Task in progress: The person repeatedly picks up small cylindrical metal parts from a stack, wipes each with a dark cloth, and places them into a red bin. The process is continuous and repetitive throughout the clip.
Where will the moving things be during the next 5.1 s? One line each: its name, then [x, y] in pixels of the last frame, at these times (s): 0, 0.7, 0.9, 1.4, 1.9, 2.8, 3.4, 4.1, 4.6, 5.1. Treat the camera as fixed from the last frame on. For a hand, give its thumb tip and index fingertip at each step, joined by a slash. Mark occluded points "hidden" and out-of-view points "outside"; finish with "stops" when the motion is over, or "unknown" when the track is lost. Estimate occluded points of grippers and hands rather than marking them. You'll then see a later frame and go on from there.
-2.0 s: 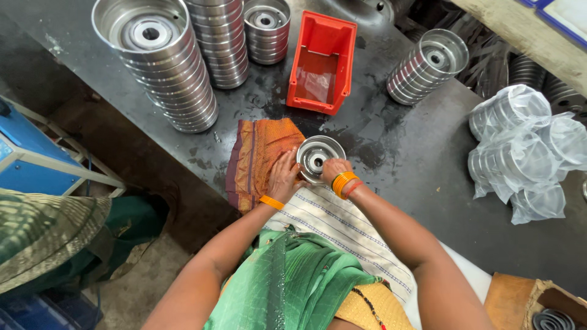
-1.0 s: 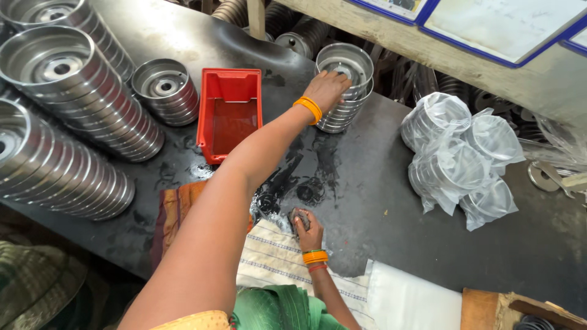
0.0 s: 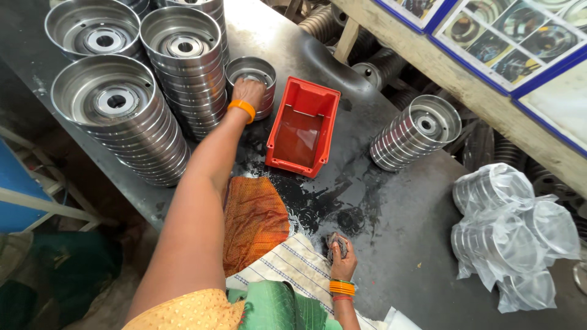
dark wiping cloth: [337, 246] [325, 224] [289, 241] [297, 234] [304, 226] [307, 230] [309, 251] [289, 229] [293, 218] [323, 238]
round steel drum part: [250, 77] [290, 229] [286, 239] [278, 246] [273, 229] [282, 228] [298, 224] [288, 222] [287, 221] [290, 227]
left hand: [263, 98]/[253, 85] [288, 203]/[284, 220] [280, 220]/[286, 228] [265, 237]/[265, 224] [247, 213]/[257, 218] [265, 212]/[277, 214] [296, 243]/[294, 227] [275, 250]/[266, 225] [273, 250]/[268, 232] [282, 260]/[285, 252]
right hand: [334, 242]/[336, 236] [323, 219]/[324, 210] [281, 237]/[286, 231] [289, 227]/[290, 225] [302, 221]/[302, 218] [306, 225]/[313, 218] [312, 241]/[308, 238] [296, 235]/[285, 231] [294, 216]/[295, 212] [329, 236]/[323, 229]

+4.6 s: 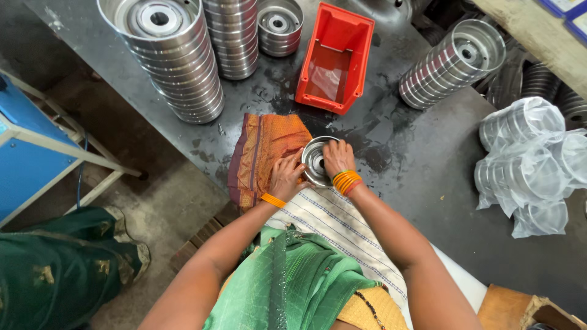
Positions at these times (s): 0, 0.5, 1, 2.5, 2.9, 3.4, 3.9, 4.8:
dark wiping cloth: [328, 158] [359, 176] [371, 192] [364, 162] [328, 155] [317, 172] [322, 172] [311, 170]
round steel drum part: [322, 160] [326, 166] [399, 122] [394, 112] stops
round steel drum part: [278, 18] [278, 18] [278, 18] [319, 150] [308, 174] [308, 173] [302, 161] [298, 161]
left hand: [310, 187]/[305, 169] [319, 195]/[323, 187] [390, 139]/[393, 138] [320, 124]/[312, 143] [291, 170]/[300, 178] [298, 163]/[300, 165] [284, 146]/[296, 149] [287, 143]/[299, 149]
right hand: [329, 156]/[330, 152] [365, 173]/[359, 167] [373, 190]/[372, 185] [372, 155]/[371, 153] [316, 152]/[317, 151] [310, 171]/[313, 166] [319, 168]/[322, 161] [308, 169]/[315, 161]

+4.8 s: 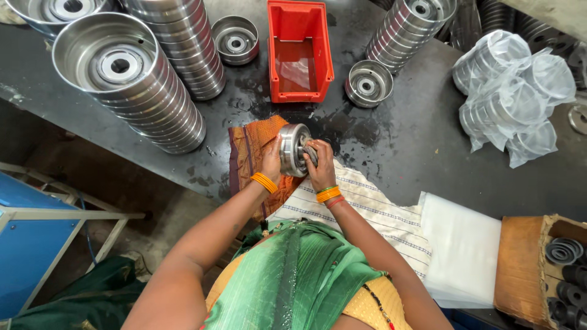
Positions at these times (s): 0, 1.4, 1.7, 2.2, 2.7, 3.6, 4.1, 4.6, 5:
dark wiping cloth: [309, 155] [301, 149] [303, 147] [291, 149] [344, 163] [352, 153] [326, 147] [317, 136] [301, 66]
round steel drum part: [294, 149] [299, 140] [302, 138] [302, 139] [307, 134] [381, 70] stops
round steel drum part: [235, 40] [235, 40] [235, 40] [235, 40] [235, 40] [235, 40] [235, 40] [235, 40] [235, 27]
left hand: [278, 135]/[291, 138] [293, 167]/[281, 149] [294, 167]/[282, 149] [293, 169]/[277, 131] [316, 156]/[314, 141] [347, 124]/[350, 119] [324, 148]/[326, 140] [301, 119]/[309, 107] [249, 39]/[245, 29]
right hand: [306, 155]/[310, 145] [311, 152]/[296, 147] [306, 153]/[301, 144] [296, 158]/[287, 151] [352, 148]/[343, 148] [357, 145]/[362, 141] [339, 134]/[326, 125] [320, 127]/[312, 123] [303, 70]/[303, 54]

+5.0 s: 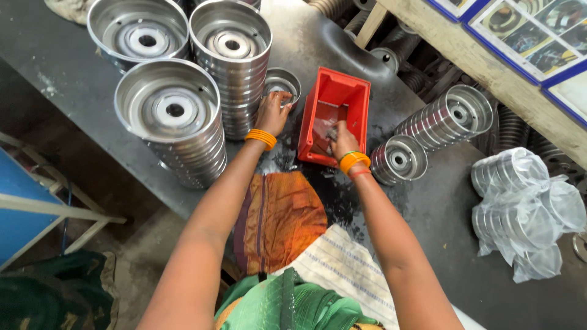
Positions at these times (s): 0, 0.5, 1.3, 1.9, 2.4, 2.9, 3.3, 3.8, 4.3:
dark wiping cloth: [330, 138] [330, 138] [363, 206] [335, 221] [334, 219] [307, 236] [336, 217] [321, 238] [350, 243]
round steel drum part: [279, 89] [279, 85] [330, 215] [317, 235] [312, 230] [315, 216] [310, 223] [311, 230] [313, 212]
left hand: [290, 105]/[288, 95] [288, 101]/[290, 95] [326, 197]/[320, 214] [289, 235]/[298, 233] [305, 221]/[301, 229] [294, 197]/[307, 204] [294, 203]/[305, 207] [300, 211]/[308, 211] [315, 240]/[315, 233]
right hand: [331, 141]/[334, 127] [330, 142]/[331, 134] [356, 200]/[359, 201] [337, 208]/[332, 208] [337, 207]/[329, 206] [298, 244]/[299, 234] [335, 208]/[336, 205] [313, 243]/[324, 231] [355, 239]/[346, 230]

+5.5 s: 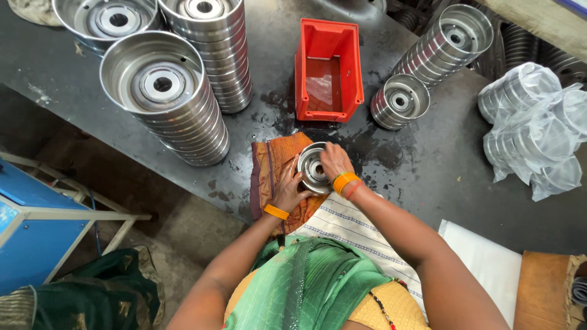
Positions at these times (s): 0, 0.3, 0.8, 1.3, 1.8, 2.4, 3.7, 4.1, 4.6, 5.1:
dark wiping cloth: [326, 158] [333, 181] [366, 193] [364, 193] [365, 188] [381, 168] [336, 158] [311, 185] [337, 148] [327, 178]
round steel drum part: [318, 168] [323, 169] [391, 113] [410, 87] [418, 91] stops
round steel drum part: [202, 6] [202, 6] [202, 6] [202, 6] outside [333, 133] [323, 176] [315, 164] [318, 171] [314, 171]
left hand: [314, 195]/[304, 177] [314, 196]/[317, 187] [392, 142]/[397, 124] [403, 124]/[410, 105] [243, 19]/outside [342, 133]/[340, 125] [315, 177]/[317, 183] [291, 152]/[306, 154] [301, 155]/[307, 152] [295, 157]/[304, 156]
right hand: [329, 162]/[327, 158] [335, 181]/[334, 175] [366, 189]/[369, 186] [363, 190]/[367, 187] [364, 185]/[368, 182] [395, 160]/[390, 149] [343, 150]/[335, 149] [310, 197]/[306, 188] [334, 145]/[335, 138] [321, 180]/[328, 170]

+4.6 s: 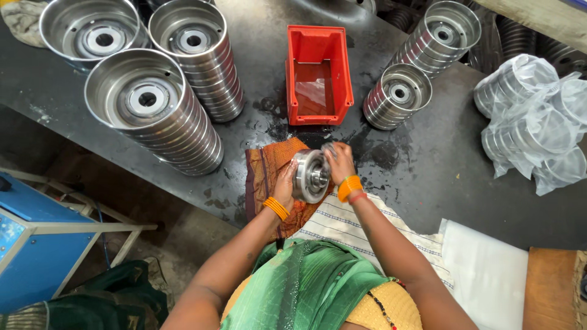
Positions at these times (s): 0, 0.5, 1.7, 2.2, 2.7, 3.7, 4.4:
dark wiping cloth: [329, 150] [321, 181] [312, 177] [309, 162] [313, 178] [363, 195] [304, 94]
round steel drum part: [311, 175] [307, 175] [311, 170] [312, 170] [317, 172] [406, 75] [409, 78]
round steel drum part: [188, 30] [188, 30] [188, 30] [188, 30] [188, 30] [188, 30] [186, 15]
left hand: [293, 160]/[300, 156] [288, 162]/[298, 161] [309, 199]/[291, 178] [307, 199]/[294, 180] [309, 200]/[298, 181] [401, 107]/[407, 95] [228, 51]/[197, 31]
right hand: [325, 148]/[326, 141] [314, 184]/[320, 173] [321, 179]/[308, 175] [312, 170]/[304, 161] [308, 179]/[307, 180] [368, 193]/[361, 180] [304, 96]/[300, 85]

